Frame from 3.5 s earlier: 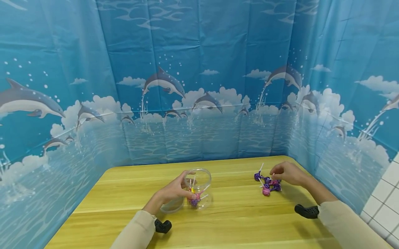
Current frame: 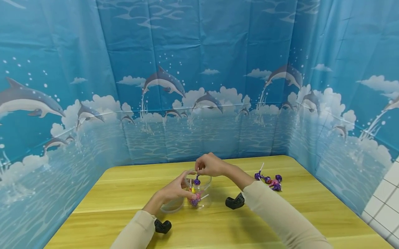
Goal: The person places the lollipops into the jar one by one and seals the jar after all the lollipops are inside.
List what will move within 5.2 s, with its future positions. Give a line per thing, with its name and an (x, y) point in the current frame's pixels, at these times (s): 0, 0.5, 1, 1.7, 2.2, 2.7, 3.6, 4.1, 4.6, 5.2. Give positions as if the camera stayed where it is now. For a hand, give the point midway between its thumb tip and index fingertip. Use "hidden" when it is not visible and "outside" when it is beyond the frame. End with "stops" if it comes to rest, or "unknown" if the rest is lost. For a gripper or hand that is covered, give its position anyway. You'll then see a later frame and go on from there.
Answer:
purple lollipop: (197, 182) (202, 189) stops
pink lollipop: (266, 191) (266, 191) (266, 191) (266, 191) (266, 191) (266, 191) (266, 191) (267, 190) (256, 184) (246, 178)
right hand: (202, 173) (203, 172) (209, 169) (226, 167) (239, 169) (250, 171) (264, 175) (262, 180) (264, 176) (261, 173)

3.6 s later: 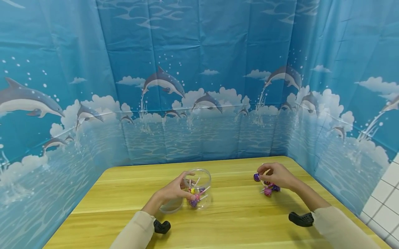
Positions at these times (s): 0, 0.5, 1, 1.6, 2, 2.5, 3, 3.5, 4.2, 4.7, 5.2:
pink lollipop: (267, 192) (267, 191) (256, 185) (246, 179) (234, 175) (218, 169) (203, 171) (197, 178) (200, 194) (200, 194) hidden
right hand: (264, 176) (261, 181) (264, 177) (260, 174) (250, 171) (236, 164) (218, 163) (207, 168) (205, 168) (215, 166) (231, 166)

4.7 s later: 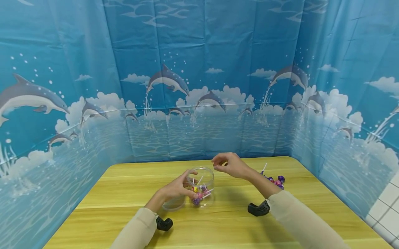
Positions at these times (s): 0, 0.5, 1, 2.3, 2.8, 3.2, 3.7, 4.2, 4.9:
purple lollipop: (281, 179) (281, 179) (281, 179) (281, 179) (277, 177) (279, 177) (275, 173) (256, 164) (219, 161)
right hand: (219, 166) (234, 166) (254, 168) (289, 186) (293, 187) (295, 184) (292, 177) (272, 168) (236, 161)

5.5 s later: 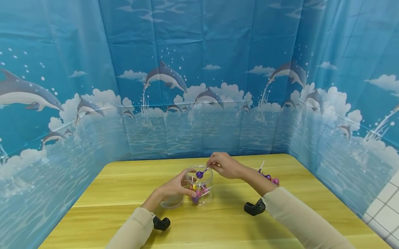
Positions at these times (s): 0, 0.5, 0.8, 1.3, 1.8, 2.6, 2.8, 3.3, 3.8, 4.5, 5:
purple lollipop: (199, 174) (201, 188) (200, 193) stops
purple lollipop: (274, 186) (274, 186) (274, 186) (274, 186) (274, 186) (274, 186) (274, 186) hidden hidden hidden (261, 184)
right hand: (214, 168) (208, 177) (206, 175) (214, 169) (229, 166) (252, 171) (256, 176) (263, 183) (262, 185) (261, 183) (268, 173)

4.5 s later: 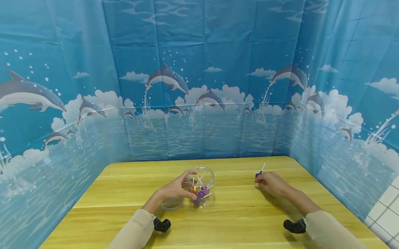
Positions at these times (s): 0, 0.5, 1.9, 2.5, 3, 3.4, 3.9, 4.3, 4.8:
purple lollipop: hidden (262, 186) (223, 170) (211, 169) (210, 185) (209, 197) stops
right hand: (262, 184) (269, 175) (238, 159) (224, 158) (216, 173) (214, 174) (222, 169) (232, 169) (249, 170)

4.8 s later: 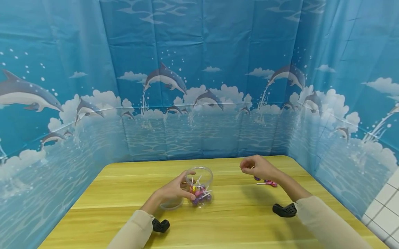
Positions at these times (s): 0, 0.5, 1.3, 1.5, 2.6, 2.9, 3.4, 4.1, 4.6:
pink lollipop: (274, 184) hidden hidden hidden (249, 178) (243, 176) (227, 169) (206, 167) (195, 187)
right hand: (247, 170) (258, 176) (264, 185) (264, 185) (260, 169) (254, 167) (239, 160) (216, 156) (198, 174)

